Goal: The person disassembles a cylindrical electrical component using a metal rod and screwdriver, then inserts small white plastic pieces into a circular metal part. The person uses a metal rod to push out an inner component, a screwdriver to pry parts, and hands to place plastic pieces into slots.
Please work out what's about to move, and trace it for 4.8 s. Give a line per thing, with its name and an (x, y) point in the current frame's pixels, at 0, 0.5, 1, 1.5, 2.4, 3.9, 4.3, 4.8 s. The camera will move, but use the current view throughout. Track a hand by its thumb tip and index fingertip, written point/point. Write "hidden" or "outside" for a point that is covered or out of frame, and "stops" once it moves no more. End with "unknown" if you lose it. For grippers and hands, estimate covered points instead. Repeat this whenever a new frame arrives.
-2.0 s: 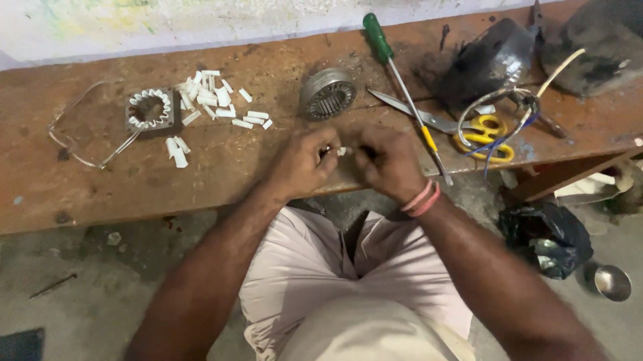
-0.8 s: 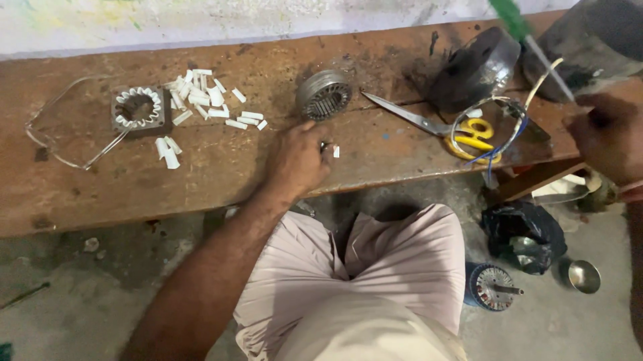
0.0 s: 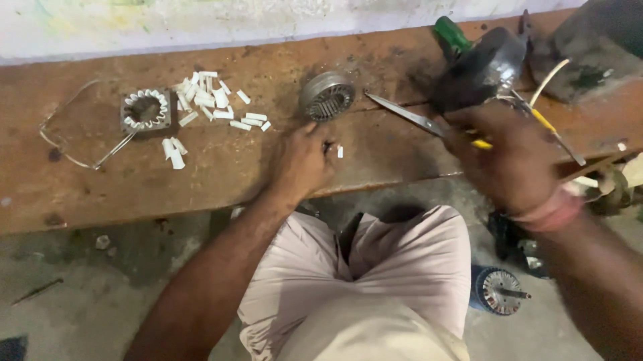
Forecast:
yellow-handled scissors: (438, 128) (430, 128) (448, 109) (447, 160) (438, 149) (435, 165) stops
left hand: (336, 147)/(332, 135) (335, 152)/(331, 136) (332, 162)/(330, 152) (344, 190)/(341, 156) (348, 185)/(340, 153) (347, 177)/(338, 128) (346, 173)/(339, 131) (333, 172)/(339, 143)
right hand: (457, 139)/(460, 121) (409, 135)/(405, 110) (444, 83)/(434, 83) (373, 150)/(374, 144) (357, 154)/(350, 141) (355, 180)/(345, 147) (361, 184)/(348, 160) (369, 170)/(352, 152)

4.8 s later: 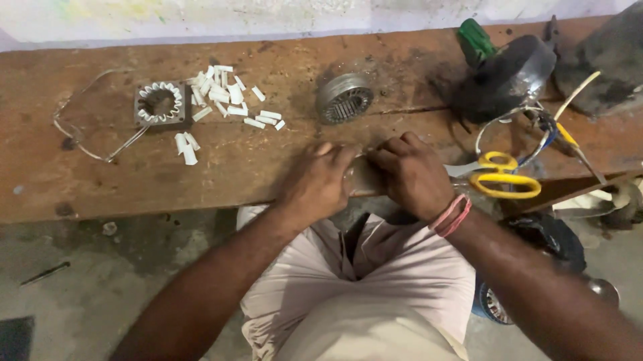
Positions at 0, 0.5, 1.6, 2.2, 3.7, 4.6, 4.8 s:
yellow-handled scissors: (454, 171) (455, 171) (461, 179) (456, 149) (447, 174) (454, 170) (460, 164)
small white plastic piece: (360, 155) (353, 155) (370, 152) (363, 154) (356, 155) (356, 157) (340, 183)
left hand: (347, 175)/(356, 146) (348, 160)/(357, 137) (346, 169)/(369, 143) (358, 190)/(354, 160) (345, 178)/(344, 146) (347, 193)/(344, 154) (330, 215)/(337, 187)
right hand: (385, 175)/(368, 155) (385, 177)/(366, 153) (398, 175)/(384, 146) (373, 150)/(367, 143) (372, 171)/(361, 159) (383, 182)/(366, 159) (392, 169)/(376, 155)

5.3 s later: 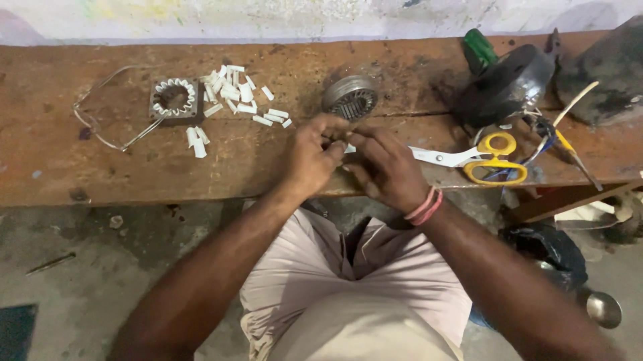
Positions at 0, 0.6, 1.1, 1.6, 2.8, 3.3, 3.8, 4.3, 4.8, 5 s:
round slotted metal stator: (350, 98) (350, 98) (361, 91) (352, 93) (354, 93) (355, 93) (357, 91) (352, 95) stops
small white plastic piece: (350, 148) (357, 146) (372, 117) (368, 106) hidden hidden hidden (362, 109) (362, 109) (363, 114)
left hand: (345, 142)/(348, 124) (356, 148)/(351, 112) (381, 84)/(373, 73) (363, 68)/(365, 64) (367, 76)/(366, 74) (370, 79)/(368, 74) (371, 80)/(370, 69) (359, 68)/(362, 66) (360, 70)/(362, 71) (366, 73)/(367, 70)
right hand: (353, 168)/(351, 140) (359, 158)/(360, 138) (374, 123)/(378, 116) (372, 114)/(375, 108) (362, 118)/(369, 116) (365, 118)/(361, 111) (358, 113)/(372, 104) (375, 116)/(389, 113) (376, 110)/(391, 112) (375, 102)/(389, 109)

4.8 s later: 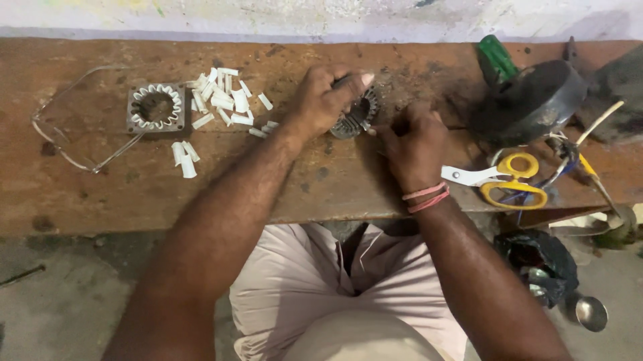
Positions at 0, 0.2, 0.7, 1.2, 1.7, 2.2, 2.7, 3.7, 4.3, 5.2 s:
round slotted metal stator: (354, 109) (355, 109) (371, 110) (369, 110) (368, 109) (369, 110) (368, 108) (364, 113) (359, 109) (359, 109)
small white plastic piece: hidden hidden hidden hidden hidden hidden hidden hidden (320, 138) (375, 180)
wide white plastic piece: hidden hidden hidden hidden hidden hidden hidden hidden (325, 132) (291, 132)
left hand: (364, 83)/(365, 82) (372, 89)/(372, 82) (378, 102)/(378, 80) (376, 95)/(377, 81) (377, 94)/(375, 80) (377, 96)/(378, 82) (376, 95)/(375, 86) (251, 109)/(237, 98) (319, 142)/(317, 138) (368, 181)/(373, 172)
right hand: (380, 127)/(398, 130) (380, 118)/(395, 127) (389, 133)/(398, 89) (386, 132)/(390, 92) (381, 130)/(392, 89) (373, 130)/(392, 87) (373, 130)/(391, 90) (375, 138)/(406, 87) (411, 110)/(430, 82) (428, 107)/(440, 88)

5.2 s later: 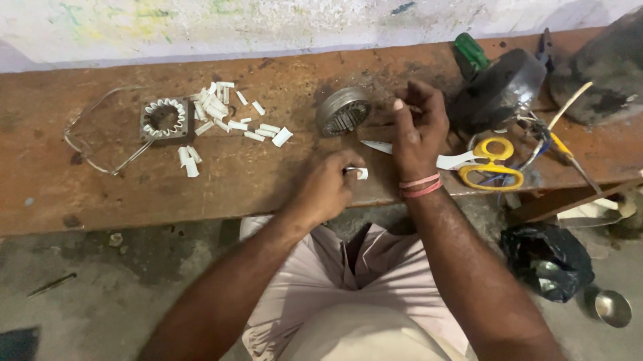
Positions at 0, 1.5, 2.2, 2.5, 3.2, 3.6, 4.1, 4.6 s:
yellow-handled scissors: (442, 161) (457, 156) (454, 156) (477, 167) (455, 178) (456, 182) (457, 180) (460, 190)
small white plastic piece: (360, 173) (351, 160) (350, 161) (355, 162) (347, 162) hidden hidden hidden
left hand: (354, 175)/(357, 166) (367, 195)/(359, 170) (365, 197)/(360, 167) (367, 197)/(353, 163) (365, 188)/(356, 153) (364, 191)/(355, 160) stops
right hand: (400, 102)/(410, 84) (385, 164)/(388, 155) (382, 160)/(382, 152) (398, 162)/(389, 145) (379, 184)/(365, 159) (383, 188)/(366, 158) (386, 190)/(369, 165) (391, 201)/(373, 170)

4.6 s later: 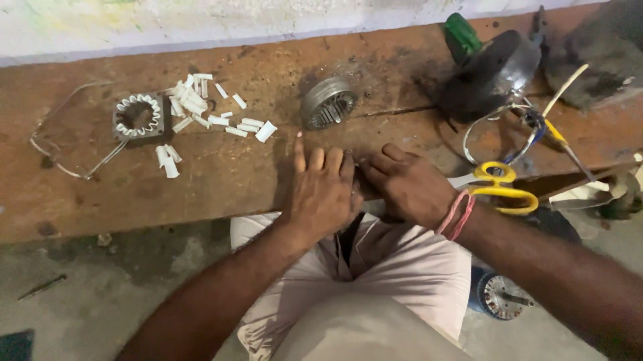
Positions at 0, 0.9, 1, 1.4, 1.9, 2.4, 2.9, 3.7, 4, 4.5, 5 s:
yellow-handled scissors: (454, 183) (457, 153) (456, 150) (452, 142) (444, 143) (444, 142) (459, 161) (444, 179) (443, 173) (446, 178) (446, 170)
small white plastic piece: hidden (360, 160) (359, 157) (359, 157) (355, 154) (358, 157) (360, 157) (351, 157) (354, 156) (359, 154) (335, 204)
left hand: (357, 188)/(347, 153) (387, 209)/(360, 168) (384, 209)/(359, 168) (378, 207)/(361, 175) (377, 202)/(360, 173) (379, 205)/(361, 174) (381, 205)/(361, 170) (336, 173)/(341, 132) (334, 177)/(349, 141) (336, 175)/(349, 150) (327, 215)/(331, 196)
right hand: (383, 198)/(363, 165) (369, 158)/(373, 147) (374, 159)/(377, 148) (371, 155)/(369, 147) (364, 157)/(369, 148) (366, 140)/(365, 131) (383, 164)/(371, 152) (367, 180)/(356, 163) (367, 177)/(358, 161) (376, 184)/(358, 166) (367, 154)/(360, 144)

